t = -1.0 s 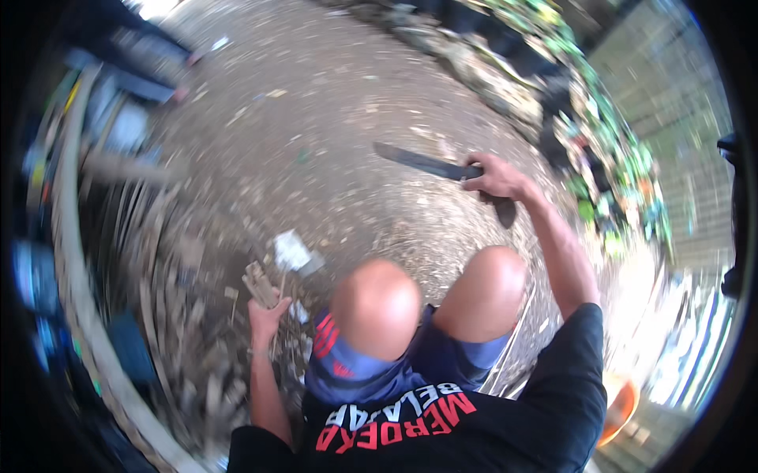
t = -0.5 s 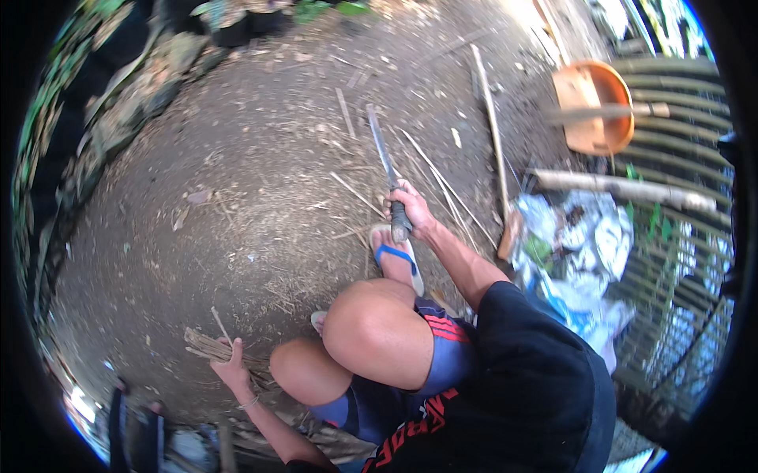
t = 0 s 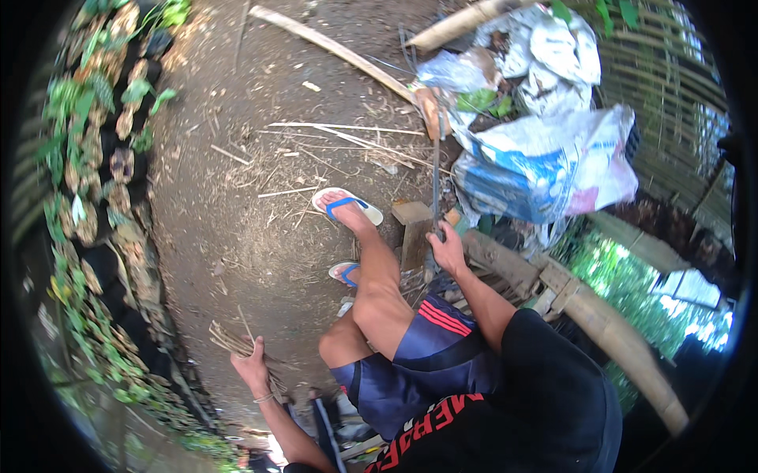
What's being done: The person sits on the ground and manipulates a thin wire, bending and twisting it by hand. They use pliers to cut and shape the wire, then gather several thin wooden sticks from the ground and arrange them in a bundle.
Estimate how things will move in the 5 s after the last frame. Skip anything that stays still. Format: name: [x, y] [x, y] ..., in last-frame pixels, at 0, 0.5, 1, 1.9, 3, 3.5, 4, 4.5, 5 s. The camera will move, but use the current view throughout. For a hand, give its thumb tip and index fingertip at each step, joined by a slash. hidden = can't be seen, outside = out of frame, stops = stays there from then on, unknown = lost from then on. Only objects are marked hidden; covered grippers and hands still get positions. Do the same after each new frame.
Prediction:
machete: [436, 189] [436, 266] [414, 250] [429, 251] [426, 248] [419, 250] hidden hidden hidden
bundle of short wooden sticks: [244, 350] [340, 245] [413, 255] [434, 249] [436, 243] stops
left hand: [260, 338]/[250, 340] [330, 253]/[317, 248] [394, 254]/[387, 251] [419, 253]/[409, 242] [411, 239]/[414, 224] [406, 246]/[412, 225] [295, 257]/[280, 236] [225, 249]/[213, 234] [177, 189]/[176, 190]
right hand: [427, 235]/[434, 226] [418, 290]/[425, 289] [390, 259]/[400, 265] [409, 254]/[412, 250] [403, 245]/[412, 249] [401, 259]/[408, 256] [401, 266]/[403, 259] [364, 245]/[367, 242] [293, 54]/[300, 39]

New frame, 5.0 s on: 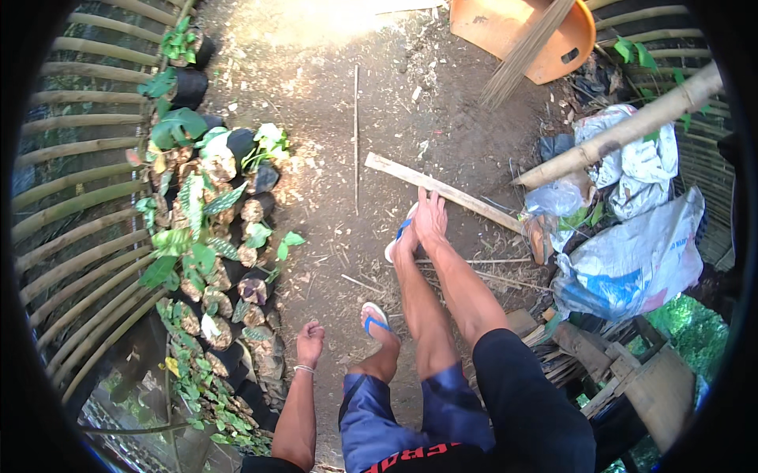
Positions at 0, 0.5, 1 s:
long flat bamboo slat: [444, 192] [443, 194] [447, 213]
left hand: [323, 326]/[319, 323] [353, 185]/[344, 178] [334, 189]/[330, 196]
right hand: [419, 210]/[422, 191] [428, 201]/[430, 181] [448, 214]/[447, 201]

